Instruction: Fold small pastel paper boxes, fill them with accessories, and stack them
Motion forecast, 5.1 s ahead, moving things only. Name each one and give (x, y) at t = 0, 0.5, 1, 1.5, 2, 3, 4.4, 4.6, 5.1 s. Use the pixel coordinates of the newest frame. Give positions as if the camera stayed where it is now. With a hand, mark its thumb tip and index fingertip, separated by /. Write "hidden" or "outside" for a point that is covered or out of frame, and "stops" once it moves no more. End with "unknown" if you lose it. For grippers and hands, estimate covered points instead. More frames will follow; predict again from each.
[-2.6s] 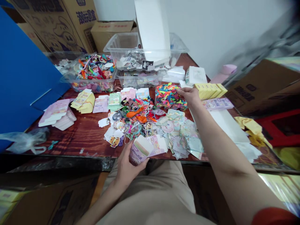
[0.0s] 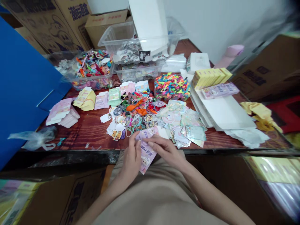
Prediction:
lilac paper box: (146, 156) (158, 148) (222, 89) (216, 89) (216, 89) (216, 89) hidden hidden hidden
lilac paper box: (152, 133) (152, 133) (154, 137) (150, 135) (148, 138) (144, 151) (96, 165) (99, 160) (111, 150)
small white sticker: hidden hidden hidden hidden hidden hidden (105, 129) (105, 129) (120, 134)
left hand: (136, 142)/(137, 133) (142, 138)/(141, 127) (151, 147)/(148, 134) (146, 143)/(147, 131) (148, 142)/(148, 130) (142, 147)/(144, 138) (100, 151)/(112, 152) (97, 155)/(102, 147) (122, 155)/(109, 139)
right hand: (148, 145)/(141, 142) (164, 138)/(154, 129) (213, 87)/(219, 80) (154, 134)/(153, 124) (158, 138)/(152, 129) (145, 139)/(146, 138) (108, 175)/(93, 165) (113, 134)/(110, 127) (123, 132)/(124, 133)

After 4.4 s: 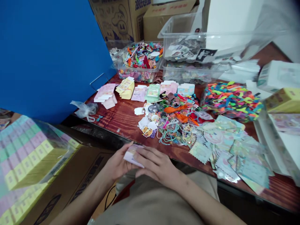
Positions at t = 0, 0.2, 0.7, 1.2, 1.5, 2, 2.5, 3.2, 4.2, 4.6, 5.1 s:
lilac paper box: (134, 156) (134, 150) (145, 146) (185, 160) (187, 166) (183, 163) (185, 167) (174, 147) (179, 139) (186, 140) (185, 145)
small white sticker: (143, 123) (143, 123) (160, 134) hidden hidden hidden hidden hidden hidden hidden hidden
pale sticker packet: hidden hidden hidden (203, 149) (203, 150) (194, 167) (193, 170) hidden hidden hidden hidden
small neon trinket: hidden hidden hidden hidden hidden hidden hidden hidden hidden (226, 114) (185, 136)
left hand: (135, 141)/(143, 147) (131, 144)/(134, 137) (152, 155)/(142, 132) (182, 169)/(180, 145) (183, 174)/(180, 150) (176, 168)/(175, 148) (179, 169)/(182, 152) (173, 151)/(168, 135) (179, 145)/(174, 127) (186, 147)/(180, 127) (185, 151)/(183, 132)
right hand: (142, 170)/(134, 155) (149, 130)/(147, 122) (162, 132)/(161, 134) (205, 148)/(205, 142) (201, 149)/(205, 146) (205, 175)/(210, 177) (200, 169)/(200, 172) (189, 124)/(187, 126) (231, 99)/(232, 102) (229, 110)/(227, 114) (190, 144)/(186, 143)

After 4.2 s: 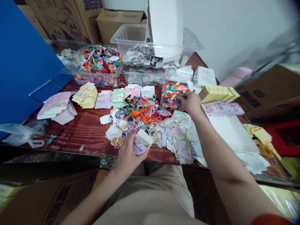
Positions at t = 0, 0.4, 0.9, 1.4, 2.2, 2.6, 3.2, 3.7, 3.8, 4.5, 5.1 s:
lilac paper box: (142, 143) (148, 141) (148, 146) (151, 152) (151, 161) (150, 181) (148, 185) (149, 185) (149, 185) (150, 187) (148, 189)
small neon trinket: hidden (172, 113) (148, 138) hidden hidden hidden hidden hidden hidden hidden hidden
left hand: (145, 147)/(138, 131) (152, 147)/(143, 130) (152, 151)/(145, 135) (156, 156)/(150, 141) (147, 153)/(149, 146) (145, 169)/(149, 167) (143, 168)/(143, 160) (143, 170)/(147, 159) (145, 171)/(149, 161) (148, 173)/(153, 166) (148, 170)/(150, 170)
right hand: (178, 97)/(179, 99) (172, 110)/(174, 112) (152, 144)/(149, 144) (150, 149)/(154, 159) (158, 156)/(155, 145) (154, 175)/(150, 161) (153, 171)/(149, 167) (157, 178)/(149, 168) (157, 178)/(150, 169) (160, 180)/(155, 172) (157, 184)/(149, 175)

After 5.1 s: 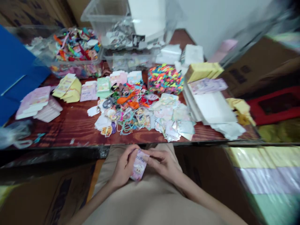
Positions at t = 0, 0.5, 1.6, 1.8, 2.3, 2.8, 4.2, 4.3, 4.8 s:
lilac paper box: (139, 165) (207, 80) (201, 83) stops
lilac paper box: hidden hidden (82, 89) (82, 89) (86, 87) (84, 74) (140, 151) (142, 145) (148, 144)
left hand: (137, 149)/(140, 149) (141, 148)/(141, 141) (89, 118)/(91, 116) (76, 99)/(79, 97) (96, 91)/(90, 89) (86, 85)/(84, 81) (152, 152)/(152, 145) (152, 153)/(150, 146) (152, 151)/(147, 138)
right hand: (144, 159)/(138, 153) (218, 74)/(218, 74) (173, 124)/(173, 122) (170, 124)/(171, 122) (170, 126)/(170, 123) (175, 123)/(171, 121) (148, 140)/(137, 140) (151, 142)/(141, 140) (163, 135)/(152, 125)

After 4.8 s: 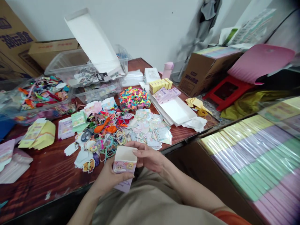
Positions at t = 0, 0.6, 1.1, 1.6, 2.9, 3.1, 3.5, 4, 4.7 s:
lilac paper box: (124, 167) (125, 169) (125, 173) (125, 176) (91, 180) (70, 190) (43, 194) (57, 191) (92, 173)
orange plastic accessory: (111, 130) (111, 130) (111, 130) (111, 130) (117, 122) (127, 122) (91, 155) (95, 154) (103, 152)
left hand: (133, 173)/(128, 160) (123, 155)/(123, 150) (121, 157)/(121, 153) (122, 162)/(122, 156) (89, 171)/(89, 163) (58, 179)/(74, 170) (34, 187)/(55, 173) (68, 187)/(58, 182) (101, 176)/(86, 164)
right hand: (132, 154)/(126, 147) (130, 155)/(126, 149) (129, 155)/(126, 155) (128, 159)/(125, 156) (116, 119)/(120, 122) (120, 118)/(127, 120) (81, 161)/(82, 156) (89, 167)/(92, 162) (88, 159)/(93, 160)

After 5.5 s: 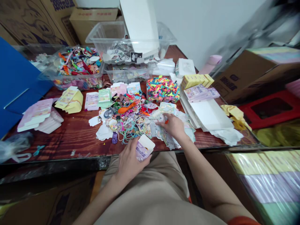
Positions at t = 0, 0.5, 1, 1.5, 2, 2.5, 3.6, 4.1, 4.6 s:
lilac paper box: (144, 148) (146, 144) (143, 147) (139, 149) (137, 148) (141, 146) (138, 143) (139, 145) (141, 145)
orange plastic accessory: (167, 122) (174, 127) (157, 145) (136, 141) hidden hidden hidden hidden hidden
round pastel sticker packet: (159, 119) (159, 125) hidden hidden hidden hidden hidden hidden hidden
left hand: (146, 154)/(139, 137) (148, 151)/(140, 134) (146, 151)/(139, 135) (147, 152)/(137, 136) (142, 152)/(134, 137) (145, 149)/(135, 135) (145, 145)/(133, 131) (144, 149)/(136, 135) (147, 149)/(138, 137)
right hand: (157, 122)/(163, 115) (163, 121)/(168, 123) (146, 141)/(150, 147) (141, 141)/(136, 140) (133, 154)/(125, 136) (159, 93)/(161, 94) (142, 138)/(139, 137) (139, 152)/(131, 140) (143, 143)/(140, 138)

